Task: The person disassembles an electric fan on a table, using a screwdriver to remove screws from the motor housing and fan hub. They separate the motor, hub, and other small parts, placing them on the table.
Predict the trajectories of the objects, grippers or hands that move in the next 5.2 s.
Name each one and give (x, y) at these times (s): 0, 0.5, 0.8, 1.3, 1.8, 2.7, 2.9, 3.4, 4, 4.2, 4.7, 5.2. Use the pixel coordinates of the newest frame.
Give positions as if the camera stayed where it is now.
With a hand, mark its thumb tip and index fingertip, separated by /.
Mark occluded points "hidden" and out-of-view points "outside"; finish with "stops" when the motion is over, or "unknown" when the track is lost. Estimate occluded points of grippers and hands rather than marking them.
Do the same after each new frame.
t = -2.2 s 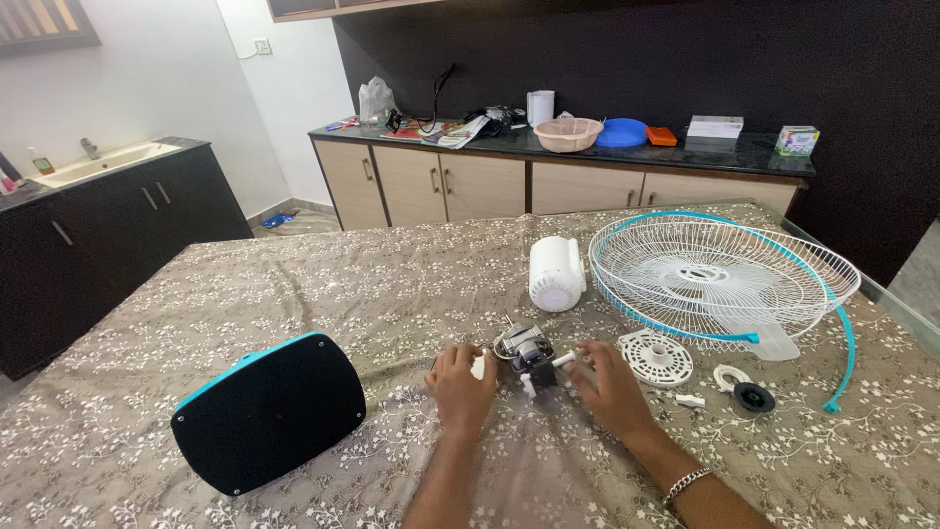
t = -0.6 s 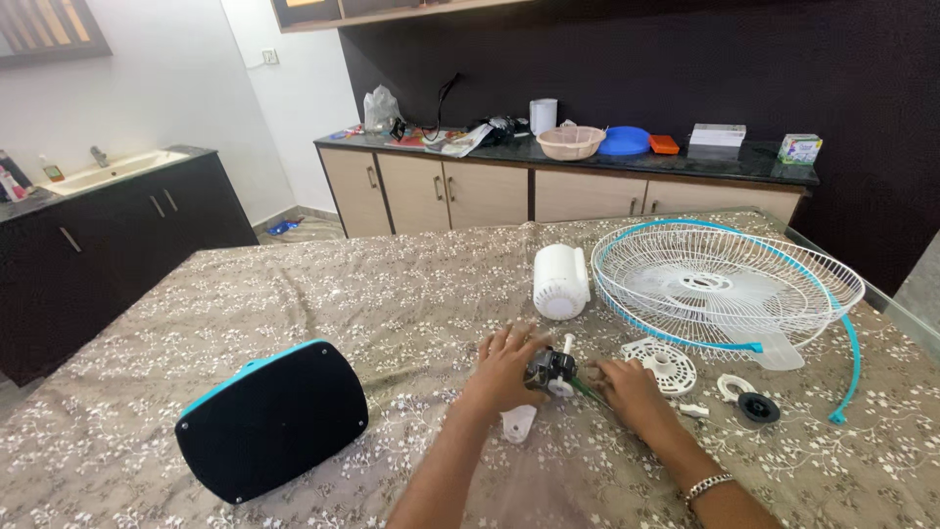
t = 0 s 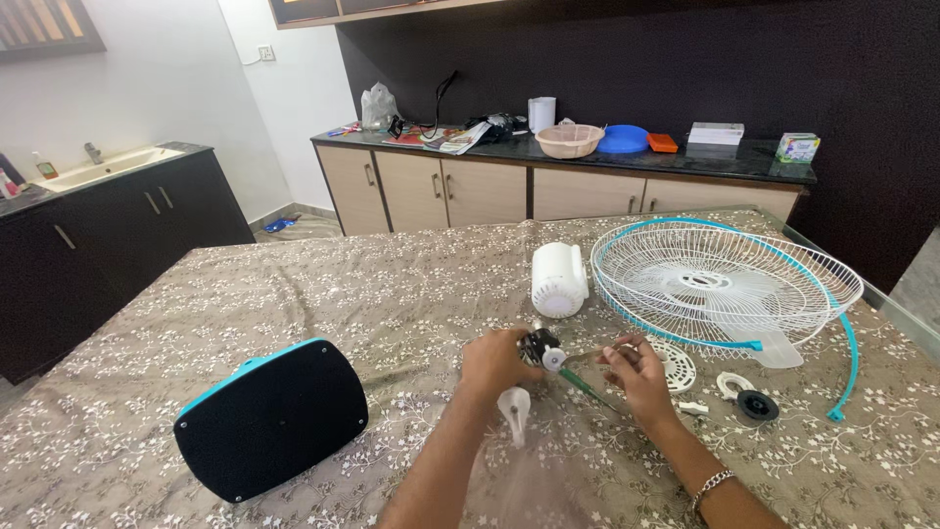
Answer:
round white perforated motor cover: (664, 364) (664, 364) (664, 364) (651, 362) (630, 349) (579, 366) stops
small white plastic knob: (693, 408) (693, 408) (693, 408) (693, 408) (693, 408) (693, 408) (689, 406) (679, 382) stops
thin metal link strip: (586, 356) (608, 355) (621, 355) (640, 350) (658, 346) (704, 368) (708, 388) (685, 402) (706, 404) (703, 381) hidden hidden
left hand: (546, 383)/(529, 338) (539, 371)/(523, 328) (536, 375)/(526, 333) (535, 358)/(517, 324) (539, 363)/(520, 326) stops
right hand: (611, 352)/(613, 346) (598, 358)/(588, 359) (609, 351)/(603, 349) (645, 366)/(671, 360) (638, 350)/(653, 349) (672, 386)/(696, 381) (686, 409)/(698, 400) (664, 429)/(676, 415) (687, 426)/(688, 415) (686, 399)/(699, 387) (659, 425)/(654, 448) (675, 350)/(661, 361)

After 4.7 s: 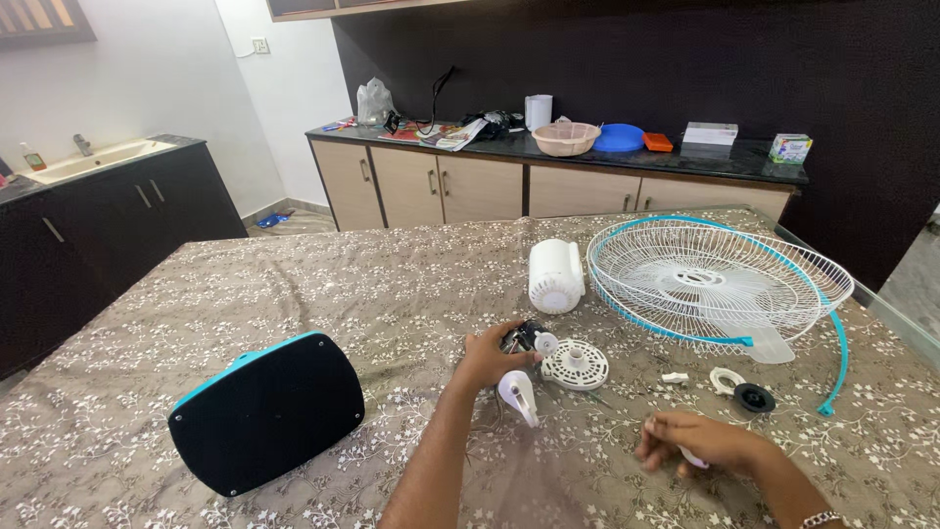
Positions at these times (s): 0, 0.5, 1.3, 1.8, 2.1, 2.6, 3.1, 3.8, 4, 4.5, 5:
fan motor with white bracket: (524, 341) (524, 342) (532, 348) (540, 357) (542, 357) (541, 357) (525, 355) (526, 356) (527, 351) (514, 353) (514, 353)
round white perforated motor cover: (574, 363) (574, 363) (574, 363) (574, 363) (574, 363) (582, 353) (594, 347) (601, 351) stops
thin metal link strip: hidden hidden hidden hidden (608, 369) (578, 374) hidden hidden hidden hidden hidden
left hand: (540, 363)/(520, 323) (540, 365)/(518, 323) (541, 376)/(530, 324) (536, 388)/(542, 337) (536, 379)/(555, 341) (540, 388)/(543, 344) (523, 378)/(526, 343) (516, 371)/(533, 346) (540, 369)/(543, 354) stops
right hand: (654, 422)/(648, 444) (671, 348)/(656, 358) (660, 397)/(671, 395) (632, 385)/(638, 384) (591, 373)/(587, 377) (570, 385)/(574, 360) (592, 368)/(600, 355) (551, 365)/(539, 362) (574, 355)/(553, 356) (552, 380)/(542, 370) (548, 387)/(543, 362)

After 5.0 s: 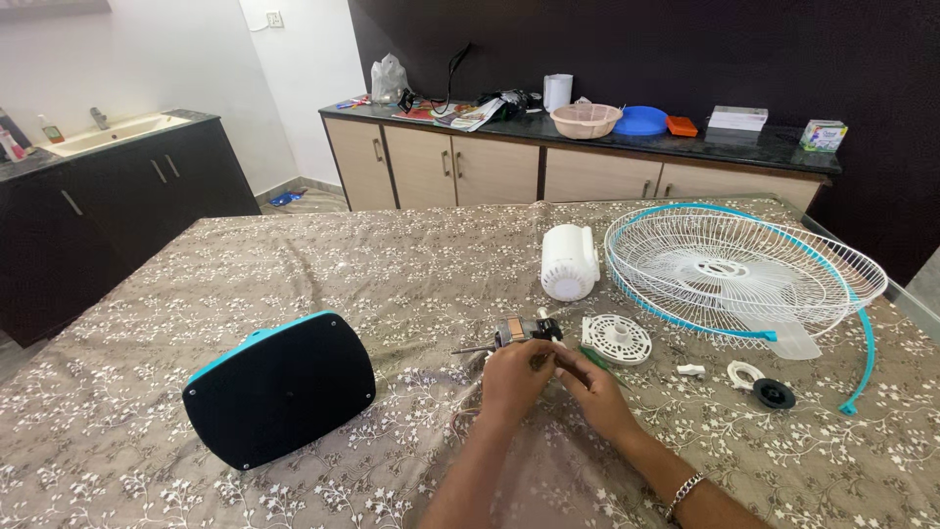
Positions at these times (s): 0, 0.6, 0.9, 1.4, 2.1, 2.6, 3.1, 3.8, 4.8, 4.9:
thin metal link strip: hidden hidden hidden hidden (638, 336) (623, 345) (608, 353) (562, 347) (557, 356) (558, 356)
left hand: (551, 358)/(551, 345) (551, 361)/(541, 345) (556, 366)/(539, 347) (567, 364)/(546, 333) (572, 385)/(582, 370) (575, 382)/(582, 377) (558, 352)/(549, 350) (544, 350)/(546, 344) (540, 355)/(544, 332) (538, 353)/(542, 327)
right hand: (559, 371)/(554, 346) (557, 377)/(553, 348) (564, 368)/(556, 361) (576, 351)/(562, 342) (629, 329)/(614, 332) (604, 343)/(595, 342) (588, 346)/(582, 347) (576, 356)/(566, 349) (570, 361)/(562, 360) (570, 362)/(560, 358)

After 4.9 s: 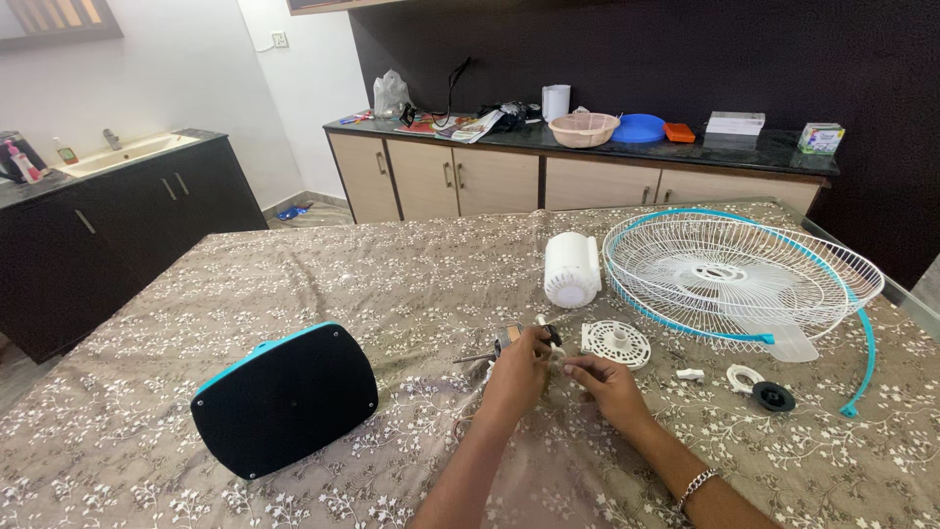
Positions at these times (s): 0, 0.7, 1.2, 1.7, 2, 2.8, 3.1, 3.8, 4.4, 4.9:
fan motor with white bracket: (529, 341) (527, 342) (526, 342) (529, 342) (526, 342) (537, 351) stops
thin metal link strip: (560, 364) (558, 364) (558, 364) (560, 367) (561, 370) (548, 387) (555, 376) hidden hidden hidden
left hand: (540, 362)/(543, 336) (556, 367)/(550, 338) (555, 365)/(546, 335) (557, 369)/(550, 338) (556, 370)/(548, 337) (541, 366)/(551, 342) (544, 367)/(555, 340) (552, 380)/(556, 334) stops

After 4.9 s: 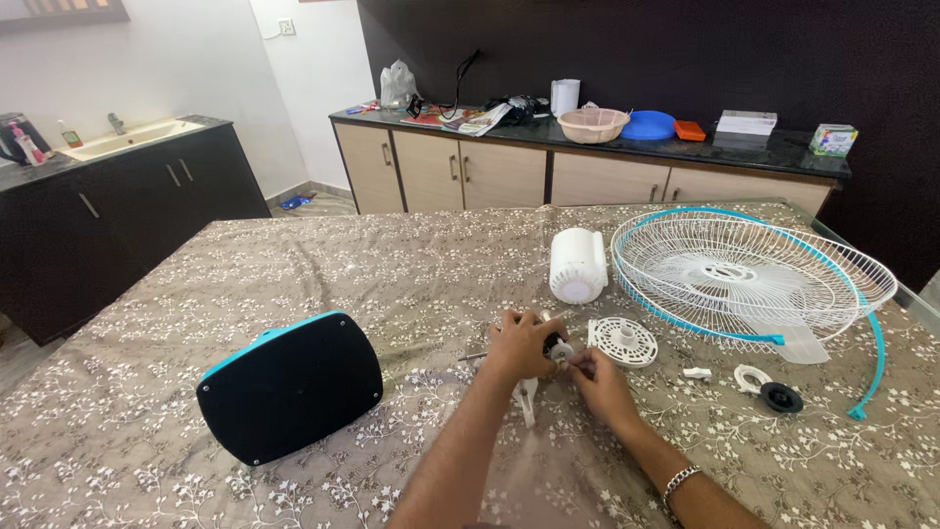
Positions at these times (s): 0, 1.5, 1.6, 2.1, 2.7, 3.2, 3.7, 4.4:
green-handled screwdriver: hidden (600, 360) (599, 360) (599, 340) (589, 382) (582, 381) (585, 377) (577, 370)
left hand: (558, 374)/(564, 332) (565, 380)/(567, 364) (564, 380)/(566, 365) (556, 375)/(560, 360) (556, 368)/(561, 352) (550, 352)/(555, 335) (553, 362)/(560, 348) (557, 359)/(563, 344)
right hand: (571, 369)/(572, 364) (604, 375)/(609, 371) (603, 372)/(610, 362) (594, 353)/(600, 344) (582, 391)/(580, 370) (580, 387)/(575, 368) stops

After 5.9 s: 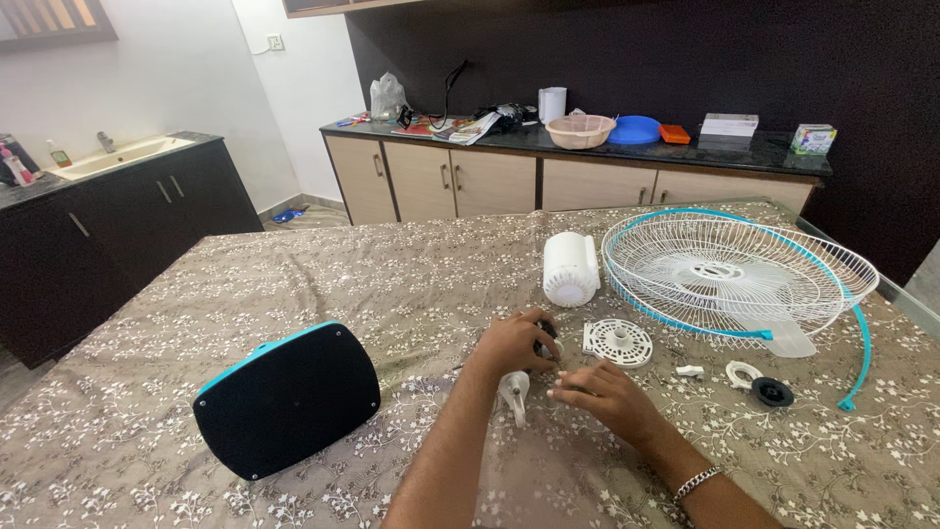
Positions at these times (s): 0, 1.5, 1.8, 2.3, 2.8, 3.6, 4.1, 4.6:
green-handled screwdriver: (567, 376) (565, 371) (567, 374) (568, 374) (564, 369) (615, 355) hidden hidden
left hand: (550, 374)/(554, 357) (550, 375)/(556, 359) (551, 372)/(557, 358) (551, 373)/(556, 358) (552, 377)/(554, 358) (559, 369)/(565, 352) (542, 327)/(539, 310) (511, 364)/(483, 328)
right hand: (571, 402)/(554, 389) (570, 397)/(554, 377) (573, 398)/(559, 388) (576, 395)/(574, 389) (573, 389)/(561, 379) (600, 358)/(604, 333) (591, 385)/(587, 357) (567, 386)/(578, 357)

